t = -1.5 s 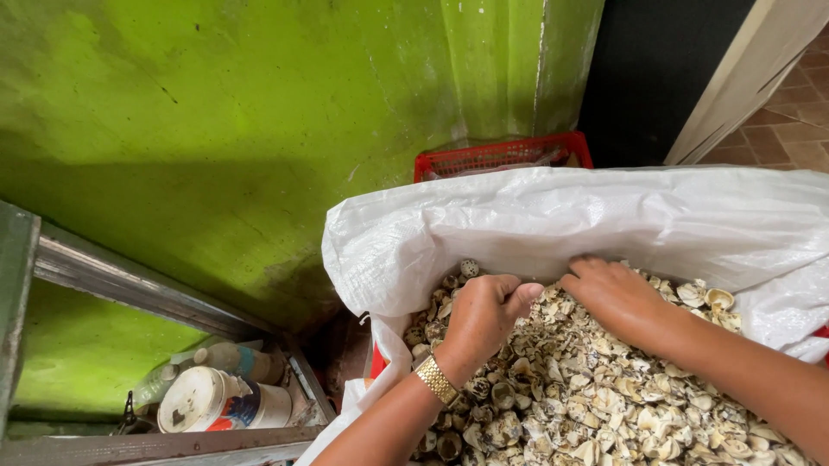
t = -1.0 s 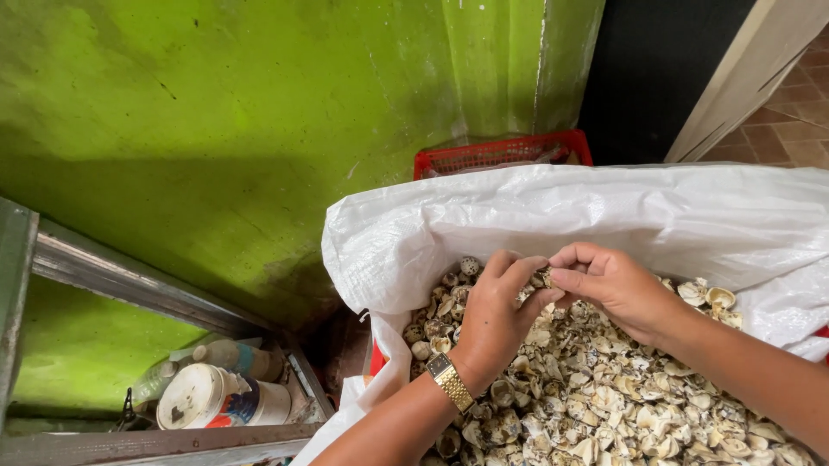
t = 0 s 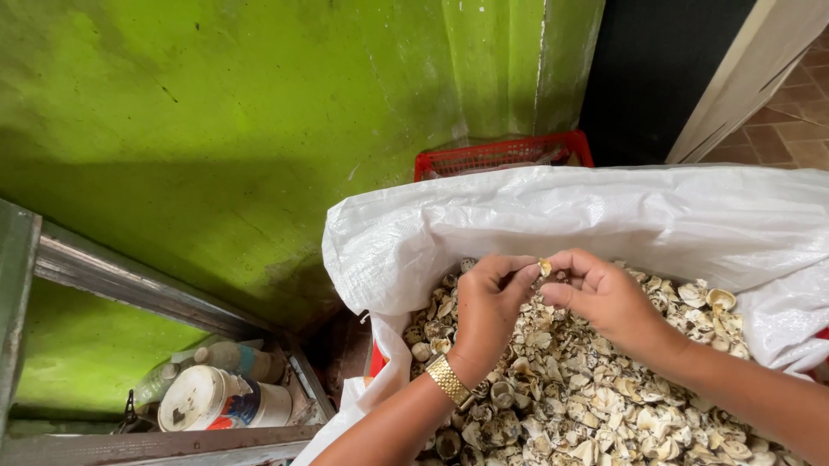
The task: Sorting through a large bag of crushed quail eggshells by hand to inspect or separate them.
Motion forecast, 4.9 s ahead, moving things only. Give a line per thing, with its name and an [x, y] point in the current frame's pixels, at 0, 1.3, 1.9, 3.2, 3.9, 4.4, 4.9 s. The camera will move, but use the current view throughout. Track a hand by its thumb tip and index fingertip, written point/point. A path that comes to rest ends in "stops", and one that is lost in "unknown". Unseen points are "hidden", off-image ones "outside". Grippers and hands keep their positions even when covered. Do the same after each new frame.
quail eggshell piece: [545, 268] [549, 285] [549, 281] hidden hidden hidden hidden
left hand: [539, 269]/[538, 265] [560, 286]/[560, 303] [552, 283]/[556, 318] [547, 286]/[549, 296] [542, 293]/[544, 308] [524, 288]/[543, 292] [518, 279]/[517, 295]
right hand: [540, 285]/[536, 278] [560, 283]/[561, 297] [554, 282]/[563, 293] [569, 274]/[572, 289] [563, 276]/[570, 290] [561, 281]/[553, 286] [555, 290]/[590, 305]

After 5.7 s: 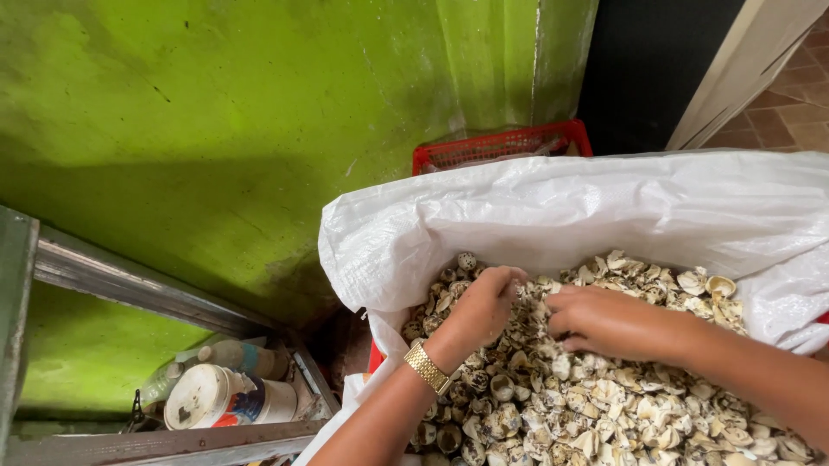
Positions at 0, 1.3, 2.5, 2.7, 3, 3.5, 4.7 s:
left hand: [511, 287]/[524, 288] [537, 290]/[545, 272] [528, 271]/[521, 300] [518, 286]/[527, 272] [519, 278]/[513, 288] [538, 295]/[537, 273] [525, 281]/[537, 283]
right hand: [567, 344]/[555, 333] [560, 283]/[534, 274] [578, 323]/[556, 297] [585, 321]/[571, 301] [579, 327]/[568, 316] [564, 301]/[549, 298] [592, 303]/[585, 298]

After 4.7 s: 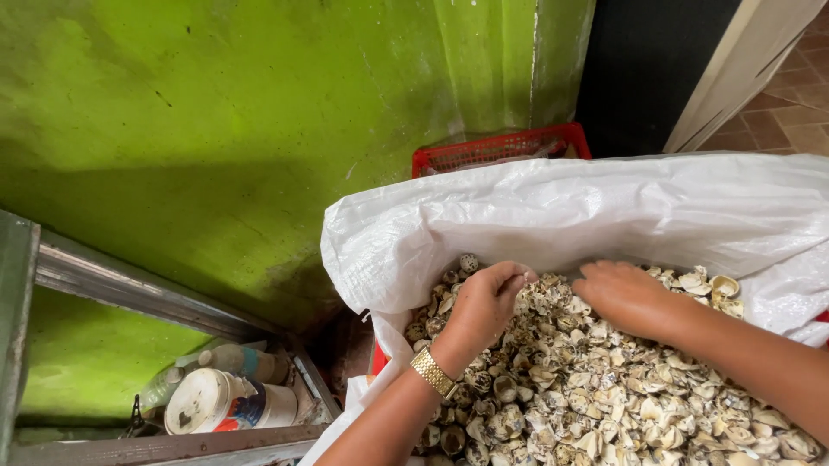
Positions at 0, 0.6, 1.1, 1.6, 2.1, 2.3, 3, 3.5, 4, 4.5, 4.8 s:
speckled quail eggshell pieces: hidden [546, 276] [556, 266] [548, 265] [535, 288] [541, 287] [545, 295] [548, 279] [536, 282] [546, 278] [581, 255]
left hand: [525, 283]/[536, 285] [528, 275]/[535, 272] [537, 279]/[541, 264] [536, 276]/[539, 276] [556, 296]/[549, 286] [554, 290]/[546, 302] [538, 278]/[546, 310] [533, 271]/[542, 308] [544, 280]/[541, 305] [534, 272]/[546, 291] [523, 270]/[539, 273]
right hand: [592, 305]/[585, 300] [551, 285]/[538, 272] [551, 275]/[544, 271] [549, 272]/[546, 275] [544, 281]/[544, 286] [550, 277]/[548, 289] [543, 280]/[546, 296] [543, 283]/[526, 274] [551, 281]/[532, 283] [563, 271]/[554, 286] [570, 266]/[563, 269]

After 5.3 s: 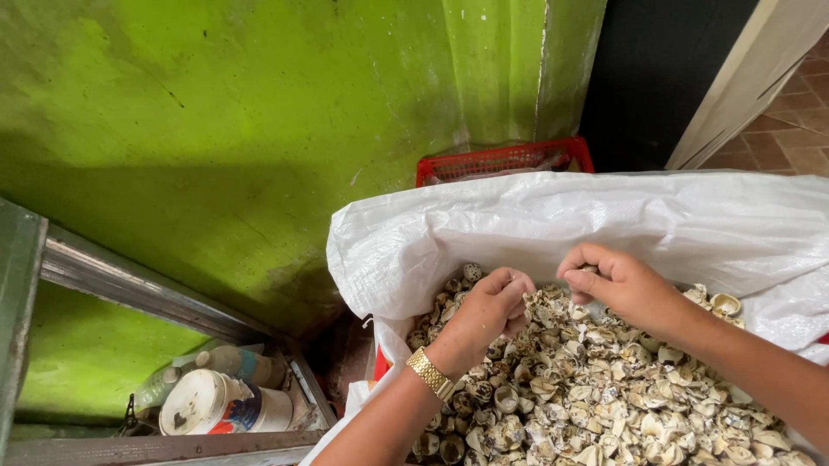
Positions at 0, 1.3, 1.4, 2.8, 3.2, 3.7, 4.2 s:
handful of quail eggshell fragments: hidden hidden hidden [528, 297] [529, 293] [519, 303] [566, 305]
left hand: [523, 278]/[528, 300] [503, 267]/[532, 272] [505, 275]/[528, 271] [525, 270]/[525, 283] [525, 309]/[545, 279] [514, 269]/[529, 291] [566, 307]/[558, 304]
right hand: [568, 278]/[564, 286] [567, 293]/[546, 289] [569, 292]/[549, 285] [543, 366]/[521, 333] [572, 338]/[562, 336] [585, 293]/[577, 309] [576, 307]/[559, 293]

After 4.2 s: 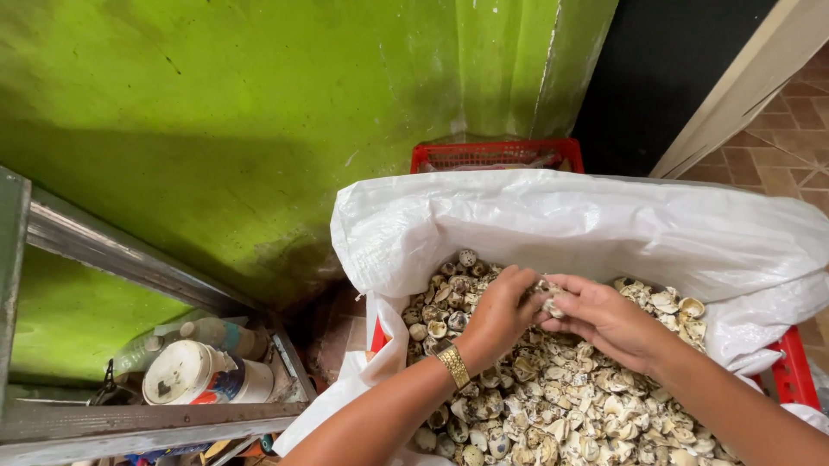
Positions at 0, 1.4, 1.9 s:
handful of quail eggshell fragments: [548, 298] hidden [514, 282]
left hand: [548, 300]/[540, 296] [522, 266]/[514, 291] [526, 285]/[522, 301]
right hand: [558, 300]/[542, 285] [569, 270]/[570, 299] [560, 289]/[571, 311]

